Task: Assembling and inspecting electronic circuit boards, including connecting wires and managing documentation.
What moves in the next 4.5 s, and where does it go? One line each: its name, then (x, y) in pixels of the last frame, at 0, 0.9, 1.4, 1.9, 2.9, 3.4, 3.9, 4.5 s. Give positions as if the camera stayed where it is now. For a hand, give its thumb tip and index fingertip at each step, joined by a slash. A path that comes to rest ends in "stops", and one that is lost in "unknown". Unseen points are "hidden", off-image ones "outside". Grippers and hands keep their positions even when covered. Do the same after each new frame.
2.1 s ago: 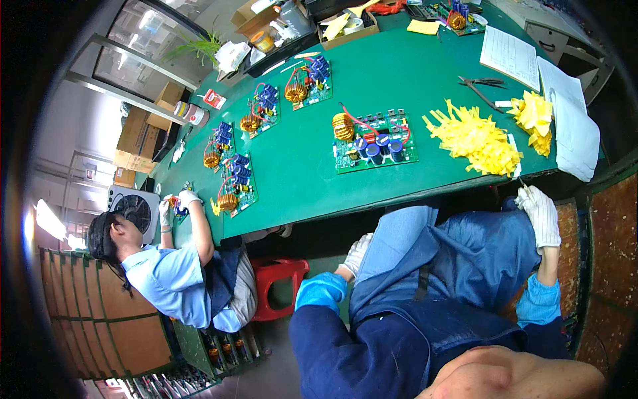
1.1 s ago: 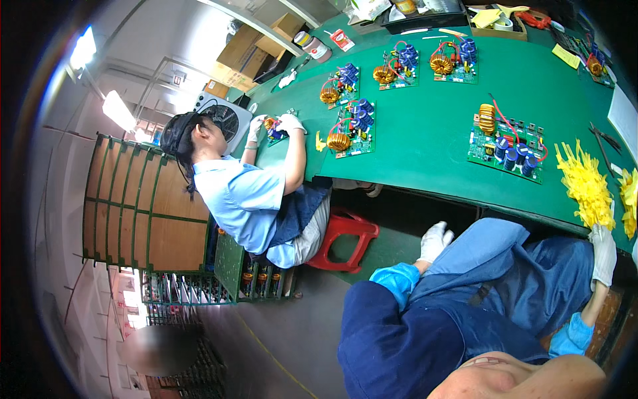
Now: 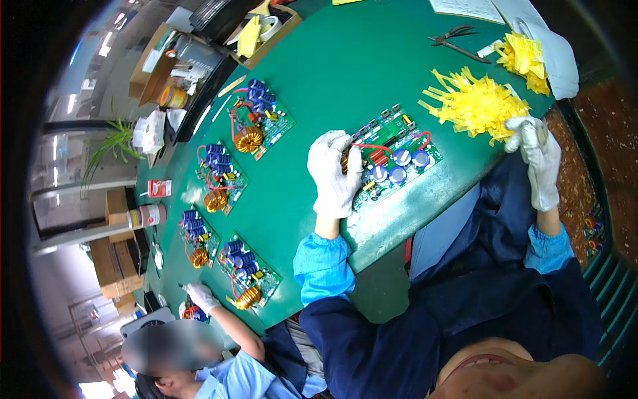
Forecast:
green circuit board with copper coil and red wires: (389, 158) (391, 149) (395, 148) (399, 146) (397, 140) stops
white utility knife: (540, 133) (442, 148) (441, 140) (444, 145) (441, 145) (442, 145) (441, 145) (437, 145)
left hand: (353, 150)/(349, 138) (388, 144)/(362, 113) (393, 150)/(399, 129) (392, 149)/(408, 133) (407, 151)/(406, 147) (400, 155)/(402, 150) (408, 158)/(406, 153) (406, 157)/(402, 154)
right hand: (526, 124)/(513, 123) (435, 154)/(427, 131) (437, 143)/(428, 138) (434, 149)/(425, 145) (430, 146)/(423, 147) (428, 151)/(416, 148) (428, 150)/(418, 146) (420, 152)/(420, 146)

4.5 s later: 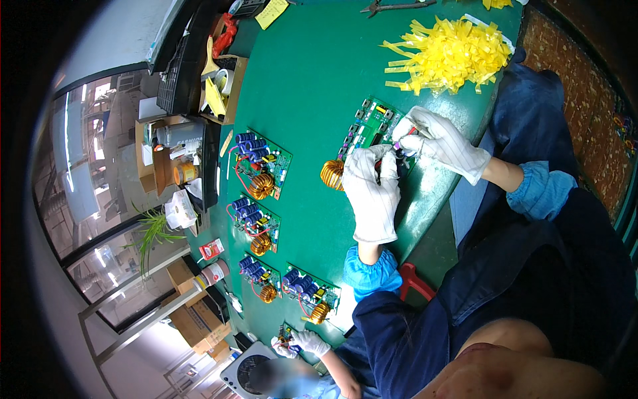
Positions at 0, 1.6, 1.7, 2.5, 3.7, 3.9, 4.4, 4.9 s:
green circuit board with copper coil and red wires: (379, 139) (382, 151) (379, 153) stops
white utility knife: (417, 127) hidden hidden (390, 51) (388, 53) (389, 56) (387, 52) (383, 53)
left hand: (391, 155)/(386, 154) (348, 164)/(327, 153) (348, 165)/(327, 154) (283, 195)/(294, 170) (286, 188)/(299, 167) stops
right hand: (402, 142)/(402, 135) (393, 97)/(389, 85) (387, 97)/(384, 88) (386, 68)/(378, 73) (386, 67)/(377, 72) stops

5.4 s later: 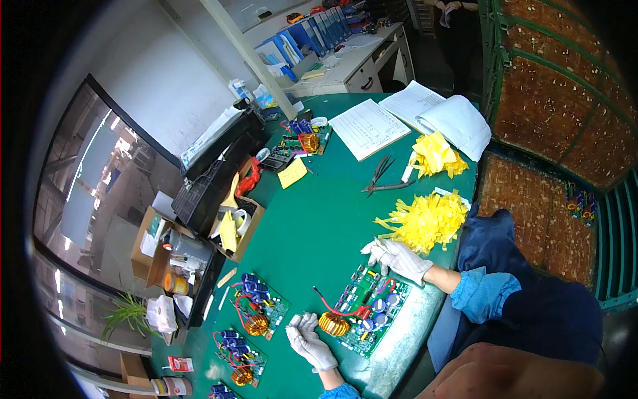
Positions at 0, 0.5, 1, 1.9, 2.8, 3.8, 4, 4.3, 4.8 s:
white utility knife: (382, 244) (374, 251) (368, 252) (363, 255) (363, 255) (366, 245) (364, 253) (363, 253) hidden
left hand: (289, 329)/(300, 316) (292, 326)/(301, 315) (296, 324)/(301, 314) (311, 317)/(317, 312) (311, 315)/(318, 312) (310, 316)/(318, 312) (326, 314)/(323, 307) (327, 313)/(324, 307) (317, 322)/(302, 308)
right hand: (376, 253)/(367, 253) (377, 262)/(363, 247) (368, 265)/(364, 246) (368, 270)/(363, 253) (368, 268)/(362, 253) (370, 260)/(365, 246) (371, 262)/(367, 252) (371, 261)/(366, 256) (363, 265)/(347, 260)

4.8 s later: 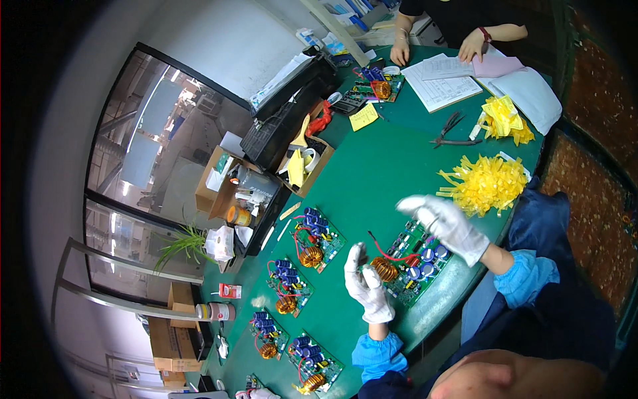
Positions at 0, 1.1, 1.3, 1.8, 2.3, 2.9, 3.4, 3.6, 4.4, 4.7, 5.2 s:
stack of yellow paper slips: (296, 168) (296, 168) (296, 168) (296, 168) (296, 168) (259, 183) (328, 189) (311, 171) (335, 180) (342, 186) (345, 188)
left hand: (366, 263)/(354, 248) (318, 271)/(336, 274) (332, 265)/(349, 271) (350, 235)/(359, 244) (366, 225)/(368, 236) (368, 221)/(371, 231) (366, 222)/(370, 234) (366, 223)/(369, 234) (365, 223)/(369, 235) (363, 226)/(370, 237) (352, 231)/(362, 242)
right hand: (418, 215)/(404, 207) (427, 207)/(404, 191) (578, 76)/(568, 68) (594, 144)/(590, 137) (341, 162)/(333, 157) (296, 147)/(296, 144) (359, 156)/(361, 156) (346, 149)/(346, 144) (344, 161)/(348, 159) (355, 204)/(359, 197) (427, 182)/(428, 180)

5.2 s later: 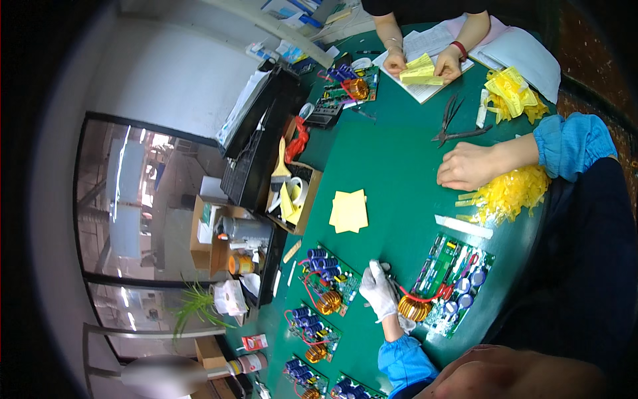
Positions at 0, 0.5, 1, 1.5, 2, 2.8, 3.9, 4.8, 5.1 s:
left hand: (373, 262)/(387, 269) (385, 244)/(395, 254) (439, 195)/(433, 205) (451, 202)/(444, 205) stops
right hand: (448, 189)/(448, 186) (456, 200)/(451, 195) stops

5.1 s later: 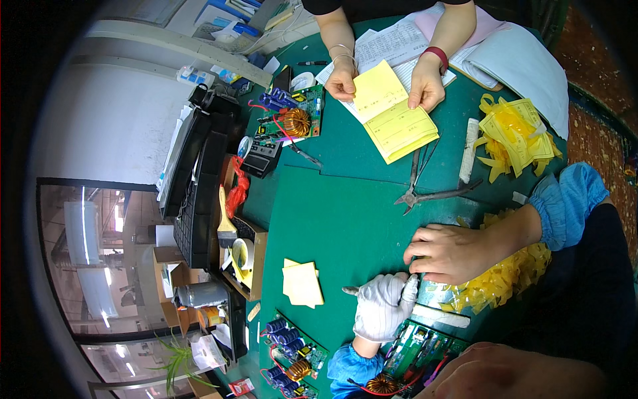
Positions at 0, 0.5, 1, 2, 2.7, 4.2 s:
right hand: (428, 279)/(417, 272) (427, 279)/(417, 272) (427, 278)/(417, 272) (427, 278)/(418, 273) (436, 228)/(417, 218) (400, 235)/(399, 231)

